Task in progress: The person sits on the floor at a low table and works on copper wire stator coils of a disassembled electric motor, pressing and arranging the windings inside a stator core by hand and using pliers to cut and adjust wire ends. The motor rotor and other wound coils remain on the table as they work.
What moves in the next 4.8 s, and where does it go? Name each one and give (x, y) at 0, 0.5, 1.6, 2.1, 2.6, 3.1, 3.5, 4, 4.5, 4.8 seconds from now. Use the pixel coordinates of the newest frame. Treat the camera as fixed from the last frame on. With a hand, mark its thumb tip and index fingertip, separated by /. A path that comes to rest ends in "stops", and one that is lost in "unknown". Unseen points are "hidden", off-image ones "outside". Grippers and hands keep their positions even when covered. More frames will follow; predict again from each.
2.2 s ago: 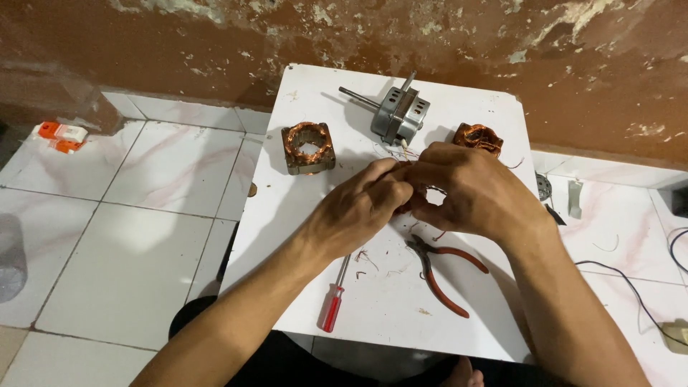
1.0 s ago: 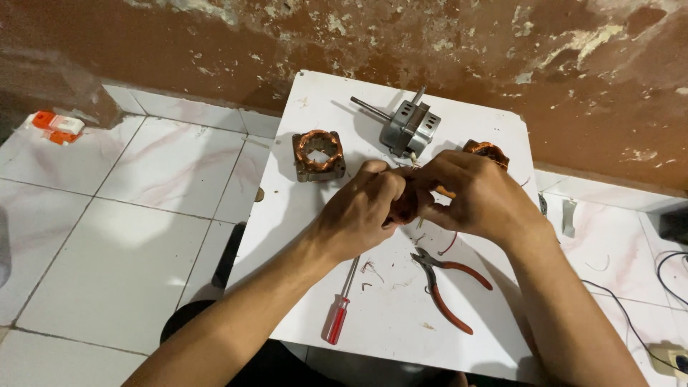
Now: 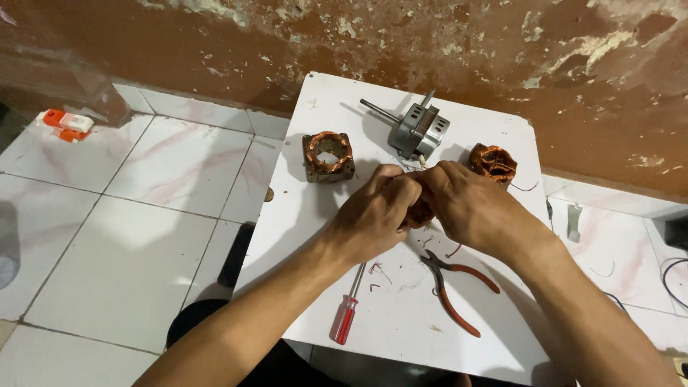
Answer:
square stator core with copper windings: (420, 206) (426, 203) (432, 207) (436, 203) (422, 192) (408, 185) (419, 194) (427, 205) (426, 196) (427, 194)
left hand: (406, 215)/(411, 203) (416, 212)/(417, 201) (423, 216)/(425, 203) (425, 213)/(427, 200) (416, 213)/(412, 171) (419, 206)/(398, 157) (436, 210)/(406, 172) (430, 228)/(408, 188) (418, 212)/(411, 174) (414, 200)/(411, 139)
right hand: (426, 188)/(435, 187) (465, 190)/(462, 177) (438, 194)/(447, 192) (446, 190)/(452, 188) (442, 189)/(446, 184) (444, 186)/(448, 183) (433, 200)/(438, 178) (430, 207)/(433, 177) (459, 200)/(451, 192) (456, 200)/(454, 192)

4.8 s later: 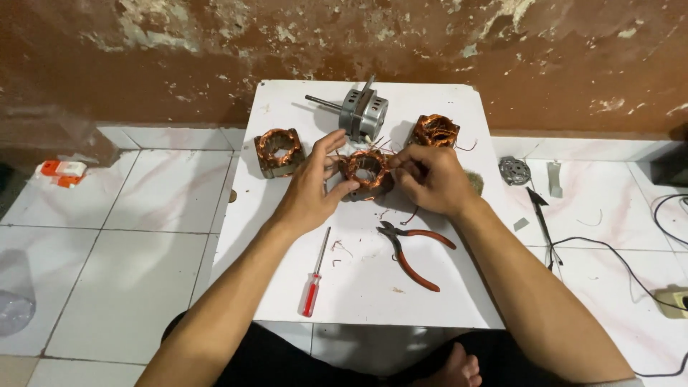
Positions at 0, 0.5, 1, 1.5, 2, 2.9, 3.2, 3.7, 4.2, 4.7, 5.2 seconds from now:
square stator core with copper windings: (368, 174) (366, 174) (361, 179) (356, 184) (352, 182) (357, 192) (360, 192) (363, 193) (366, 196) stops
red-handled cutting pliers: (407, 246) (407, 246) (407, 246) (407, 246) (407, 246) (404, 238) (407, 233) (413, 225) (410, 223) (409, 228) (401, 226)
left hand: (355, 182)/(341, 128) (371, 198)/(363, 159) (381, 207)/(362, 163) (353, 208)/(358, 163) (343, 207)/(353, 163) (375, 235)/(362, 160) (376, 232)/(363, 166) (382, 225)/(362, 171) (380, 223)/(363, 168) (374, 222)/(368, 174) (372, 222)/(369, 177)
right hand: (397, 175)/(393, 169) (393, 181)/(392, 176) (405, 179)/(403, 181) (416, 172)/(412, 178) (416, 171)/(412, 174) (404, 263)/(416, 235) (411, 260)/(419, 231) (413, 236)/(413, 221) (413, 238)/(415, 220) (405, 242)/(412, 241) (394, 239)/(401, 238)

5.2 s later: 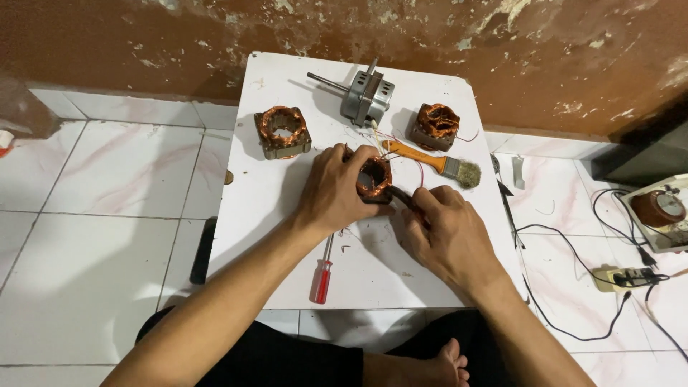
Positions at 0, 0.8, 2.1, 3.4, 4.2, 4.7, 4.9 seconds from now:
red-handled cutting pliers: (416, 209) (409, 200) (448, 214) (402, 225) stops
left hand: (377, 205)/(377, 158) (374, 205)/(376, 158) (382, 218)/(382, 158) (372, 205)/(381, 145) (370, 208)/(382, 142) (371, 202)/(382, 143) (369, 201)/(381, 143)
right hand: (408, 221)/(413, 220) (407, 198)/(420, 220) (444, 220)/(447, 210) (382, 174)/(381, 178) (379, 183)/(382, 186) (395, 171)/(392, 179) (396, 174)/(395, 175)

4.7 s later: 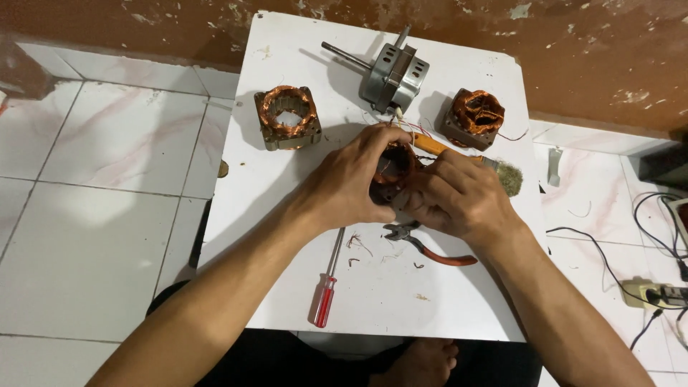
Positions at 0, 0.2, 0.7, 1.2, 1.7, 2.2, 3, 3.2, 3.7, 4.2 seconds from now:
square stator core with copper windings: (392, 172) (393, 170) (391, 166) (391, 160) (390, 160) (391, 157) stops
left hand: (389, 207)/(408, 137) (387, 206)/(408, 137) (389, 200)/(403, 130) (383, 199)/(400, 127) (385, 199)/(400, 129) (392, 192)/(397, 128) (391, 191)/(400, 123) (394, 190)/(403, 121) (402, 188)/(399, 118) (406, 188)/(402, 120)
right hand: (422, 176)/(418, 185) (423, 180)/(422, 180) (414, 179)/(415, 176) (438, 159)/(441, 157) (424, 172)/(431, 158) (432, 145)/(432, 149) (429, 171)/(435, 165) (432, 169)/(431, 162) (426, 160)/(424, 158) (429, 163)/(438, 149)

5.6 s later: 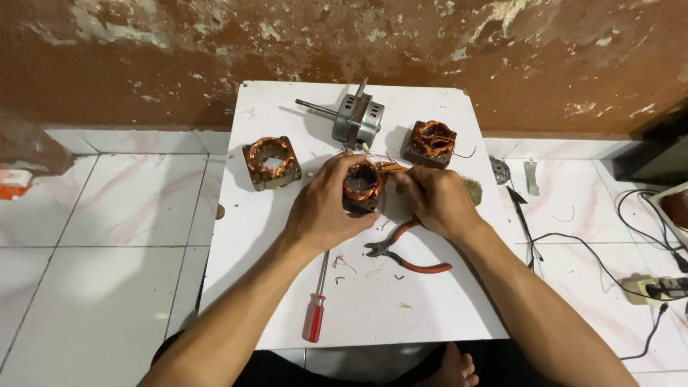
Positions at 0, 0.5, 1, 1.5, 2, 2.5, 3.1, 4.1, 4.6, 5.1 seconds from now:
right hand: (399, 180)/(404, 193) (394, 182)/(392, 182) (395, 178)/(397, 181) (400, 181)/(405, 174) (378, 194)/(380, 189) (370, 196)/(378, 198) (376, 197)/(381, 195) (405, 181)/(402, 175) (392, 183)/(391, 180) (390, 178)/(405, 188)

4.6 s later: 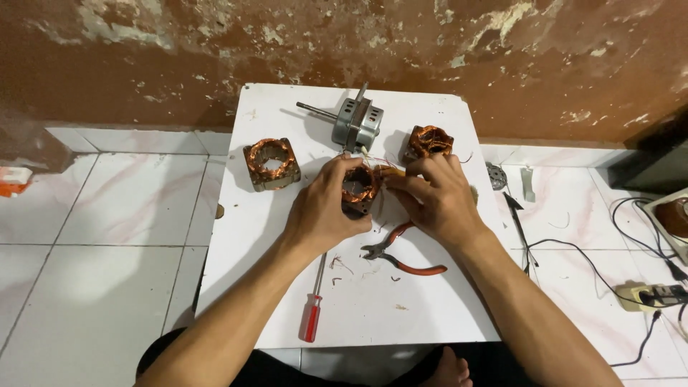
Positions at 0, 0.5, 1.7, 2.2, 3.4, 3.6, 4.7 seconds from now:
left hand: (370, 216)/(360, 161) (373, 218)/(360, 165) (368, 219)/(360, 165) (371, 219)/(361, 165) (367, 221)/(360, 165) (368, 222)/(360, 165) (359, 224)/(352, 172)
right hand: (390, 185)/(389, 182) (387, 180)/(402, 190) (380, 177)/(396, 187) (388, 182)/(391, 185) (376, 198)/(377, 192) stops

